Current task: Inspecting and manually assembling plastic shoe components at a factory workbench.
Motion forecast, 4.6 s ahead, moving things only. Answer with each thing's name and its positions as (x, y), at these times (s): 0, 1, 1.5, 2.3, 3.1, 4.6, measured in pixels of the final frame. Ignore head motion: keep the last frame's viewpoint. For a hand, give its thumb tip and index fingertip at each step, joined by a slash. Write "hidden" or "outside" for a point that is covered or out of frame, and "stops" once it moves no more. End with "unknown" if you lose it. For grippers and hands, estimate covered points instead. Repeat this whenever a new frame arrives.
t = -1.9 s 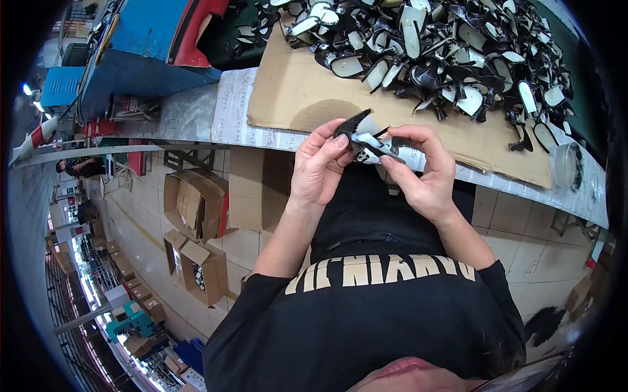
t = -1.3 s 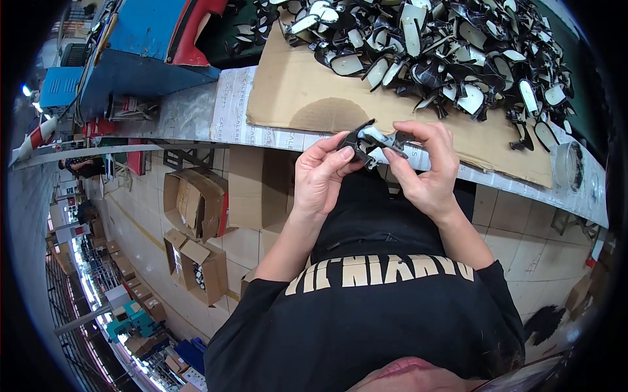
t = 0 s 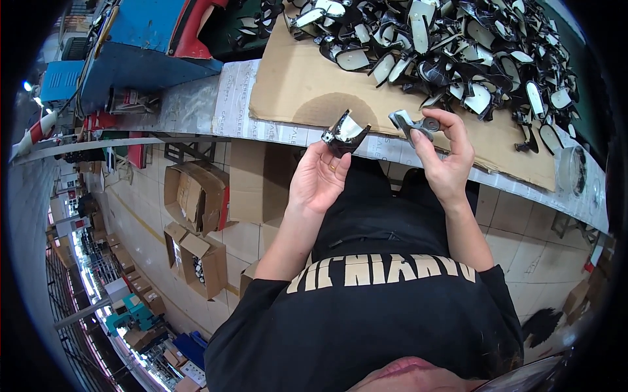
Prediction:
metal clip tool with white pad: (412, 125) (420, 123) (419, 123) (419, 125) (415, 126) (389, 149)
black plastic shoe heel: (345, 134) (289, 139) (301, 137) hidden hidden hidden
black plastic shoe heel: (352, 59) (352, 59) (352, 59) (352, 59) (345, 114) (363, 145)
left hand: (320, 140)/(330, 131) (272, 148)/(280, 139) (295, 145)/(308, 134) (295, 86)/(292, 76) (345, 114)/(341, 97) (364, 163)/(361, 121)
right hand: (414, 135)/(425, 115) (426, 124)/(431, 108) (424, 127)/(431, 110) (422, 129)/(428, 112) (419, 129)/(425, 113) (395, 160)/(402, 135)

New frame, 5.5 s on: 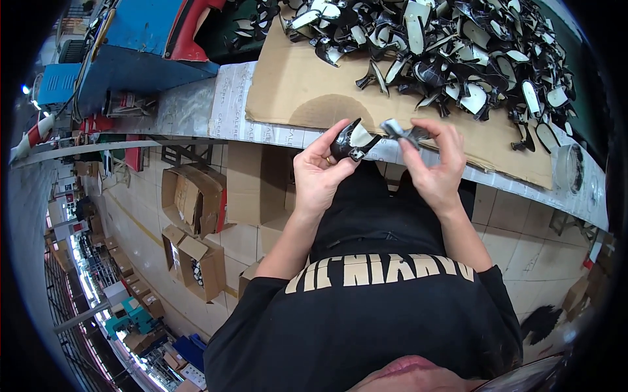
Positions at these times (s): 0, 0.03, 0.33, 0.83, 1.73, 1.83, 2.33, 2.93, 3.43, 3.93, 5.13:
metal clip tool with white pad: (403, 133) (407, 131) (408, 128) (419, 122) (385, 128) (384, 130) (395, 141) (389, 149) (416, 125) (437, 125) (579, 167)
black plastic shoe heel: (353, 142) (352, 141) (326, 139) hidden hidden hidden hidden hidden hidden hidden hidden
black plastic shoe heel: (374, 76) (374, 76) (374, 76) (374, 76) (364, 126) (363, 128) (365, 140) (361, 143) (352, 143) (268, 178) hidden
left hand: (359, 161)/(346, 122) (357, 161)/(345, 121) (326, 157)/(318, 126) (305, 137)/(301, 112) (350, 128)/(357, 112) (351, 134)/(356, 113) (350, 146)/(354, 123) (346, 152)/(350, 132) (331, 148)/(340, 131) (259, 168)/(261, 160) (369, 76)/(372, 62)
right hand: (404, 147)/(413, 127) (409, 143)/(418, 124) (411, 135)/(421, 118) (425, 124)/(429, 109) (392, 139)/(399, 118) (393, 141)/(398, 120) (401, 151)/(406, 125) (395, 156)/(402, 135) (418, 133)/(427, 114) (441, 136)/(449, 114) (578, 174)/(585, 171)

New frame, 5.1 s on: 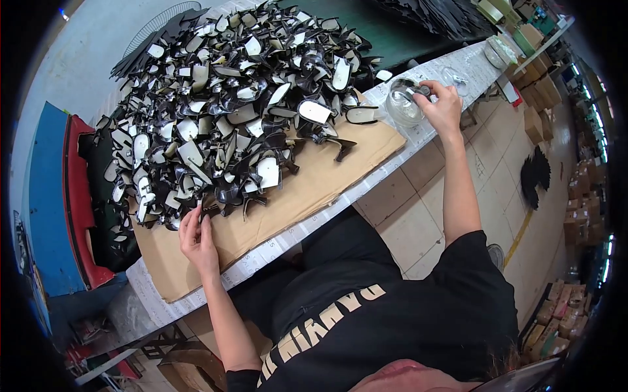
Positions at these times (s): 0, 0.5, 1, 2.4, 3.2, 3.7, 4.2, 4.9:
metal clip tool with white pad: (414, 91) (431, 105) (432, 107) (391, 136) (253, 267) (252, 260) (255, 261) (261, 228)
black plastic shoe heel: (205, 208) (205, 208) (205, 208) (215, 227) (234, 268) (242, 270) (239, 269) (233, 271)
left hand: (206, 218)/(199, 207) (205, 219)/(198, 207) (206, 220)/(198, 206) (207, 239)/(208, 226) (231, 277)/(225, 259) (240, 279)/(233, 260) (236, 279)/(234, 261) (220, 282)/(228, 264)
right hand: (418, 97)/(422, 86) (433, 110)/(436, 97) (435, 113)/(436, 97) (395, 139)/(393, 119) (269, 271)/(253, 253) (264, 262)/(252, 246) (267, 262)/(255, 247) (270, 232)/(262, 214)

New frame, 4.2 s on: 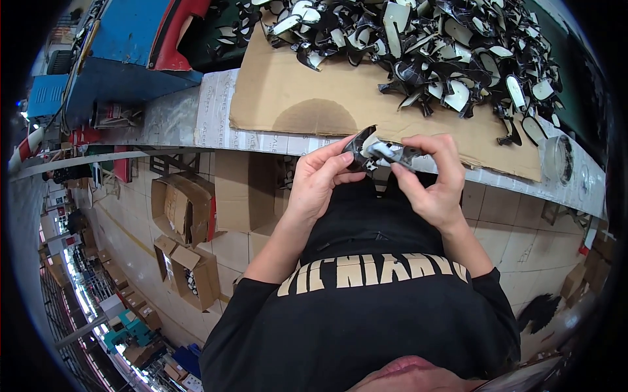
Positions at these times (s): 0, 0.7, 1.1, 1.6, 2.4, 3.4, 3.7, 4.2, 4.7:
metal clip tool with white pad: (392, 155) (421, 132) (419, 130) (417, 130) (404, 137) (375, 157) (372, 149) (368, 155) (404, 129)
black plastic shoe heel: (362, 149) (352, 145) (311, 157) hidden hidden hidden hidden hidden hidden
black plastic shoe heel: (310, 58) (310, 58) (310, 58) (310, 58) (308, 109) (342, 151) (345, 156) (340, 152) (307, 162)
left hand: (346, 155)/(355, 136) (323, 145)/(344, 135) (288, 152)/(309, 140) (284, 96)/(280, 81) (300, 118)/(299, 102) (348, 165)/(330, 114) (346, 174)/(334, 118) (345, 172)/(323, 115) (304, 184)/(294, 136)
right hand: (401, 165)/(411, 143) (424, 143)/(436, 122) (423, 136)/(433, 116) (423, 137)/(433, 117) (410, 145)/(419, 121) (385, 175)/(391, 147) (382, 158)/(388, 136) (381, 166)/(387, 143) (410, 141)/(420, 119)

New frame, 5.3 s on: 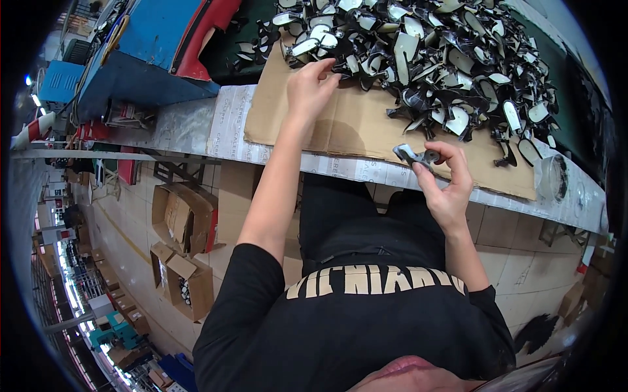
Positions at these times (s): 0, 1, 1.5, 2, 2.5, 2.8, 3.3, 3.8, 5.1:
metal clip tool with white pad: (414, 157) (401, 158) (368, 172) (374, 170) (381, 168) (385, 160) (411, 145) (414, 148) (411, 159)
black plastic shoe heel: (339, 68) (336, 135) (348, 162) (353, 168) (348, 165) (347, 164) (315, 173) hidden hidden
black plastic shoe heel: hidden hidden hidden hidden hidden hidden hidden (324, 37) (342, 145)
left hand: (340, 77)/(334, 64) (339, 154)/(336, 137) (354, 178)/(344, 142) (350, 187)/(351, 148) (349, 185)/(347, 148) (351, 185)/(344, 147) (313, 192)/(311, 158) (300, 97)/(294, 73) (332, 137)/(346, 141)
right hand: (420, 167)/(430, 147) (406, 168)/(415, 145) (378, 182)/(384, 162) (383, 179)/(390, 157) (388, 177)/(397, 153) (391, 171)/(398, 151) (415, 154)/(425, 134) (420, 151)/(424, 134) (419, 159)/(417, 140)

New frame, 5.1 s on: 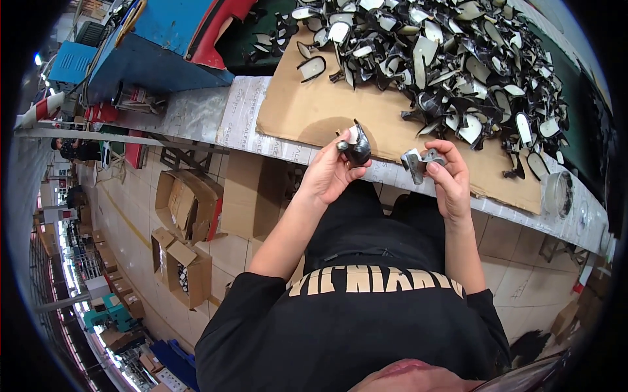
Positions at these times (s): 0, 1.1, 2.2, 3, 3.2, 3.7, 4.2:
metal clip tool with white pad: (421, 163) (391, 175) (389, 175) (424, 152) (423, 151) (423, 154) (424, 157)
black plastic shoe heel: (354, 144) (369, 169) (365, 168) (290, 179) (279, 193) hidden hidden
black plastic shoe heel: (311, 69) (311, 69) (311, 69) (311, 69) (311, 69) (323, 64) (273, 83)
left hand: (344, 135)/(358, 140) (359, 183)/(367, 160) (355, 185)/(359, 163) (274, 180)/(281, 173) (265, 191)/(267, 186) (329, 74)/(325, 53) (280, 86)/(279, 77)
right hand: (429, 163)/(428, 144) (399, 188)/(408, 165) (396, 187)/(405, 165) (426, 158)/(435, 141) stops

